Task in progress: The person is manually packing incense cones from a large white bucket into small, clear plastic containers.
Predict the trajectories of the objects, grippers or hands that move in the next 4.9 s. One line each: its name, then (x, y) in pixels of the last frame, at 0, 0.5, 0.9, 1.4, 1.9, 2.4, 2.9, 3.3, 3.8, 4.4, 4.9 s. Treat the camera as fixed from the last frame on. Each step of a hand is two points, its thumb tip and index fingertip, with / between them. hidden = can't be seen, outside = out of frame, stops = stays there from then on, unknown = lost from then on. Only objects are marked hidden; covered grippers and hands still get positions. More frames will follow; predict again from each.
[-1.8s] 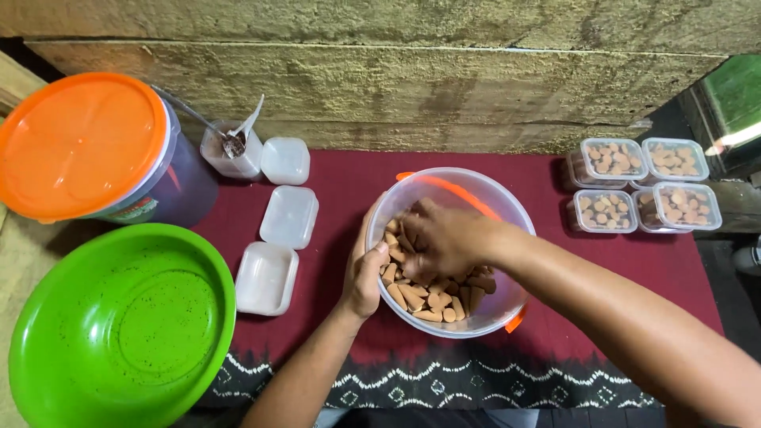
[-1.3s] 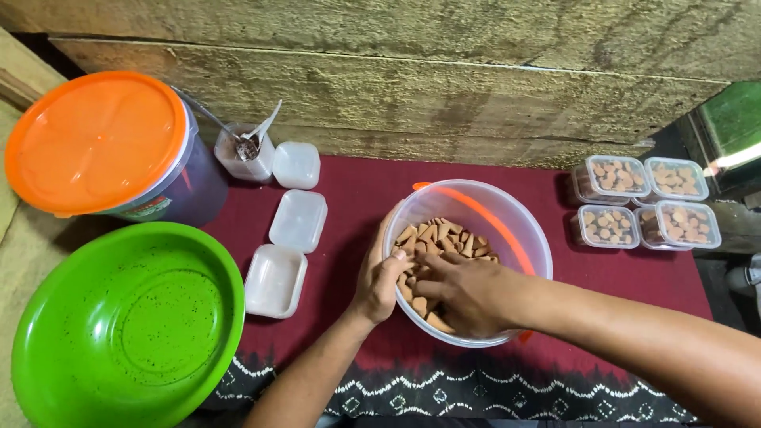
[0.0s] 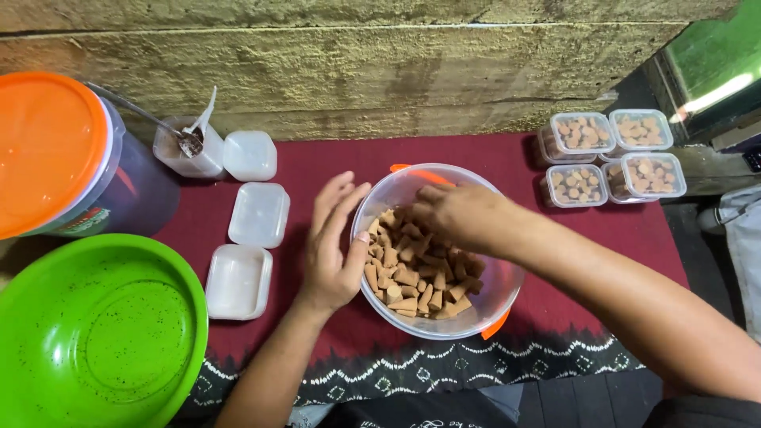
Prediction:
left hand: (366, 232)/(370, 184) (451, 297)/(466, 238) (406, 282)/(428, 251) (402, 252)/(420, 249) (422, 250)/(424, 228) (394, 250)/(437, 224) (455, 304)/(456, 251) (404, 300)/(399, 283) (390, 287)/(432, 223) (383, 271)/(405, 249) (399, 180)/(400, 170)
right hand: (438, 229)/(425, 214) (463, 149)/(451, 135) (464, 149)/(450, 152) (463, 152)/(452, 156) (464, 152)/(455, 160) (463, 151)/(457, 162) (464, 151)/(457, 162) (463, 151)/(456, 163) (457, 153)/(459, 172) (457, 157)/(459, 176) (435, 221)/(433, 202)

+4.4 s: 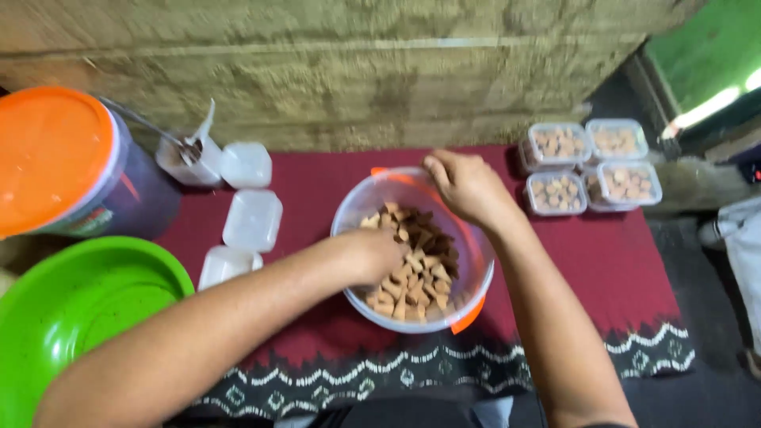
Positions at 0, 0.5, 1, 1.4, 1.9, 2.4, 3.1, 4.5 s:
left hand: (369, 275)/(391, 254) (376, 185)/(378, 176) (371, 177)/(381, 173) (376, 175)/(383, 174) stops
right hand: (430, 164)/(435, 181) (413, 224)/(411, 207) (399, 292)/(369, 277) (407, 314)/(374, 293) (431, 296)/(397, 255) (408, 249)/(400, 228) (399, 303)/(368, 270) (388, 255)/(383, 212)

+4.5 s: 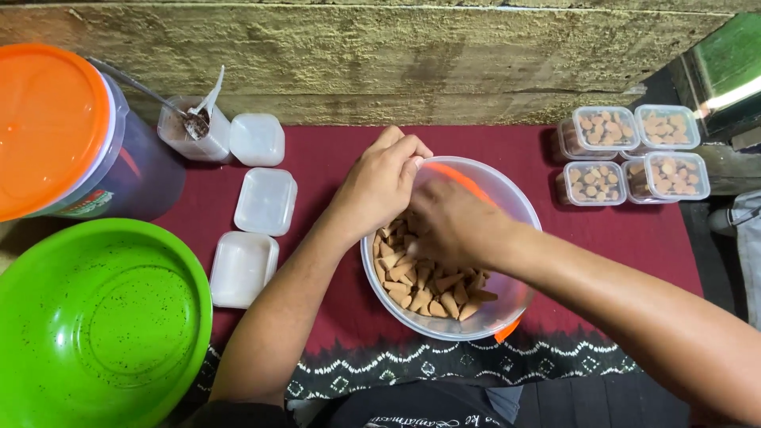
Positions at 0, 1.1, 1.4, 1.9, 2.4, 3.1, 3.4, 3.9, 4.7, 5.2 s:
right hand: (416, 252)/(414, 204) (410, 273)/(391, 232) (441, 301)/(434, 278) (442, 293)/(449, 276) (423, 298)/(378, 276) (437, 261)/(428, 253) (450, 251)/(453, 224) (414, 294)/(382, 248) (416, 294)/(413, 266) (424, 319)/(411, 274)

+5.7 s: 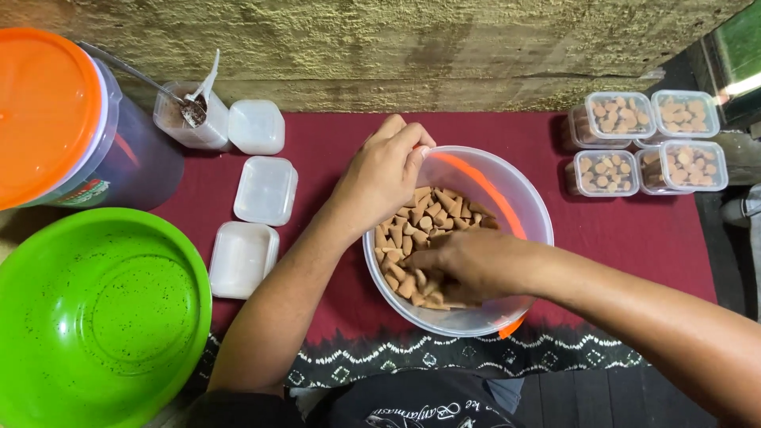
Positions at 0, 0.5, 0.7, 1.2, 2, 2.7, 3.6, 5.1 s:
translucent bucket of incense cones with orange handle: (458, 241) (460, 238) (455, 238) (454, 239) (449, 237) (450, 235) (449, 242) (443, 233)
left hand: (422, 151)/(425, 151) (423, 150)/(427, 149) (423, 151)/(425, 149) (419, 151)/(423, 150) (474, 307)/(492, 253) (434, 230)/(451, 181) (470, 254)/(475, 220) (435, 212)/(437, 192)
right hand: (446, 286)/(418, 275) (422, 273)/(408, 274) (452, 213)/(428, 195) (472, 273)/(448, 238) (491, 142)/(493, 171) stops

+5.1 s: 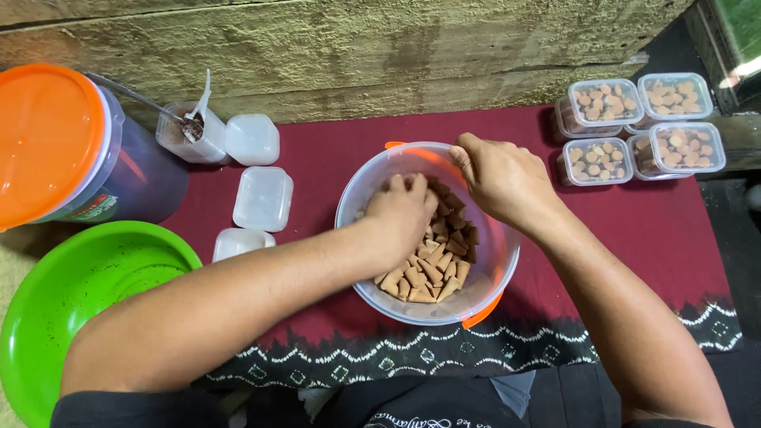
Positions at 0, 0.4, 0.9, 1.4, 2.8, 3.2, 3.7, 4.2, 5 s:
translucent bucket of incense cones with orange handle: (428, 233) (427, 233) (422, 240) (419, 240) (447, 175) (461, 146) (459, 153) stops
small clear plastic container: (241, 245) (241, 245) (241, 245) (241, 245) (241, 245) (241, 245) (241, 245) (241, 245) (243, 262)
left hand: (421, 213)/(421, 193) (409, 221)/(405, 206) (385, 159)/(389, 147) (383, 158)/(388, 149) (363, 171)/(361, 124) (382, 137)/(379, 94) (338, 259)/(350, 232) (221, 333)/(208, 314) (226, 311)/(235, 306)
right hand: (461, 147)/(469, 167) (456, 149)/(469, 168) (395, 247)/(379, 204) (457, 275)/(447, 257) (543, 156)/(532, 111) (553, 121)/(548, 80) (534, 202)/(549, 195) (335, 277)/(322, 272) (252, 231)/(255, 231)

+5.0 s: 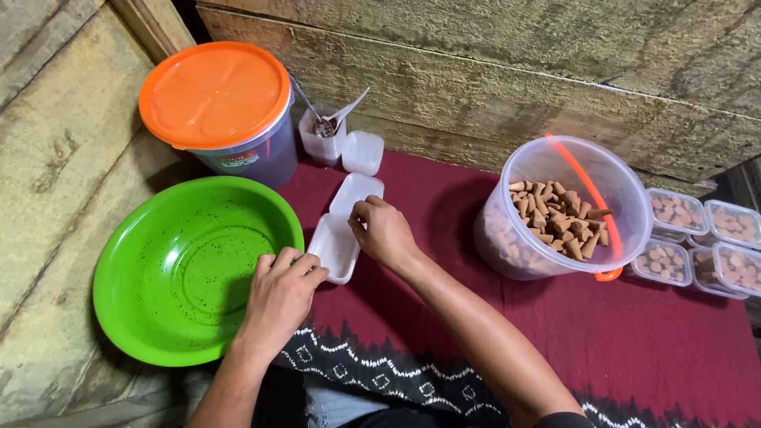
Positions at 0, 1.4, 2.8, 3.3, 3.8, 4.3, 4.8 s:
small clear plastic container: (333, 247) (444, 252) (449, 259) (444, 259) (448, 250) (444, 228) (441, 234)
left hand: (318, 278)/(325, 278) (436, 277)/(434, 223) (441, 288)/(433, 223) (450, 296)/(461, 267) (431, 256)/(410, 256) (436, 259)/(447, 238) (425, 224)/(421, 191)
right hand: (357, 223)/(358, 224) (473, 286)/(474, 253) (466, 292)/(514, 227) (460, 281)/(478, 233) (457, 269)/(485, 220) (464, 246)/(478, 204) (472, 250)/(464, 239)

